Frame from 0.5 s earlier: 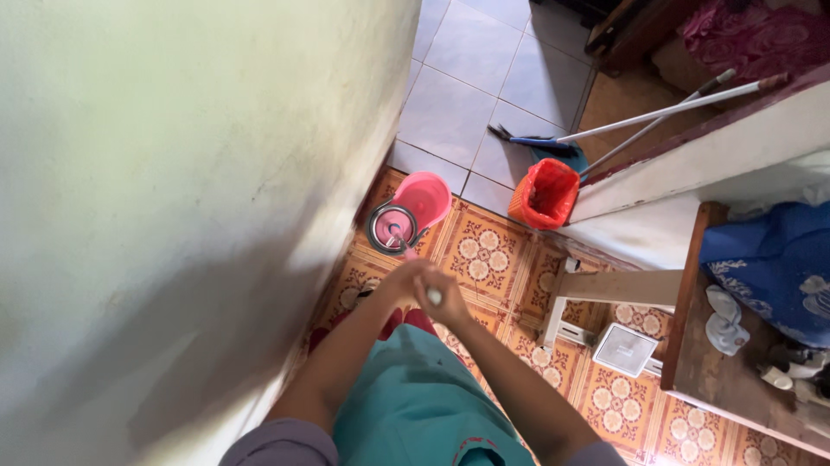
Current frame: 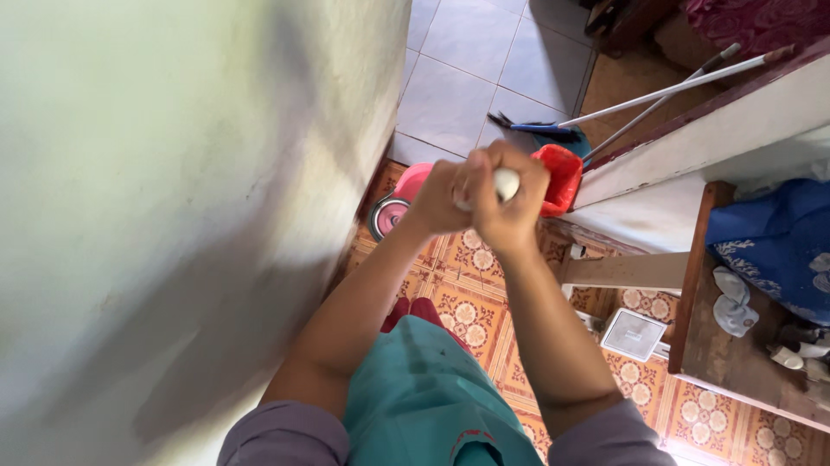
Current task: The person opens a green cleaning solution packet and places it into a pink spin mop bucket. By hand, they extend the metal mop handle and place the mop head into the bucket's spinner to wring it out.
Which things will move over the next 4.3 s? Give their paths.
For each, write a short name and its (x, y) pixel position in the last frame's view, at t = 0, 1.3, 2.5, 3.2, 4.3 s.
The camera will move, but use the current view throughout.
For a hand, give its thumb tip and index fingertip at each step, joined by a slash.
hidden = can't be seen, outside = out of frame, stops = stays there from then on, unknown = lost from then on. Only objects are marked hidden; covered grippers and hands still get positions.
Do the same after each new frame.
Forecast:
pink spin mop: (464, 197) (417, 258) (424, 238) (436, 208) (424, 213)
left hand: (498, 212)/(494, 191) (486, 348)/(484, 329) (495, 298)/(492, 277) (436, 224)/(433, 196) (377, 231)/(380, 219)
right hand: (469, 148)/(475, 184) (474, 361)/(476, 366) (479, 277)/(483, 293) (449, 179)/(448, 190) (433, 204)/(431, 217)

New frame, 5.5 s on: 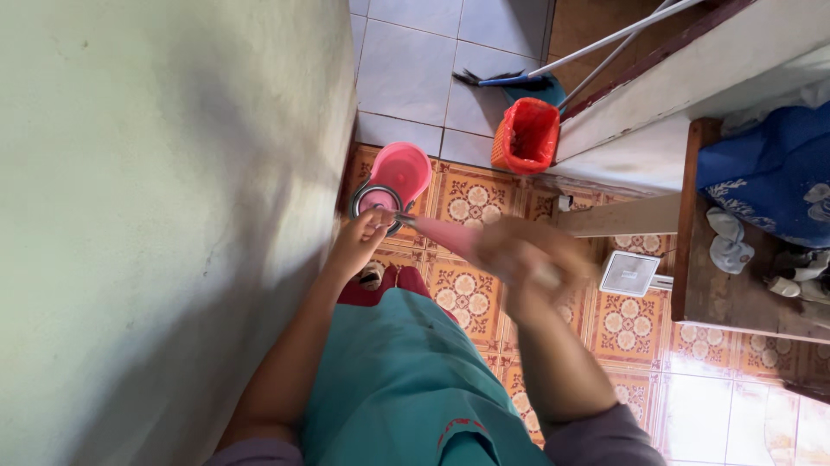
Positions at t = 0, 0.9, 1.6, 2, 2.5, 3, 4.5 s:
pink spin mop: (425, 227) (400, 205) (417, 201) (408, 217) (497, 244) (524, 311) (623, 338)
left hand: (386, 229)/(391, 216) (388, 224)/(400, 210) (369, 225)/(375, 211) (378, 245)/(387, 232) (397, 250)/(397, 240) (411, 223)/(414, 234) (512, 303)/(510, 291)
right hand: (496, 238)/(490, 245) (408, 194)/(406, 203) (469, 201)/(471, 211) (413, 238)/(421, 230) (672, 328)/(646, 311) outside (697, 379)/(702, 374)

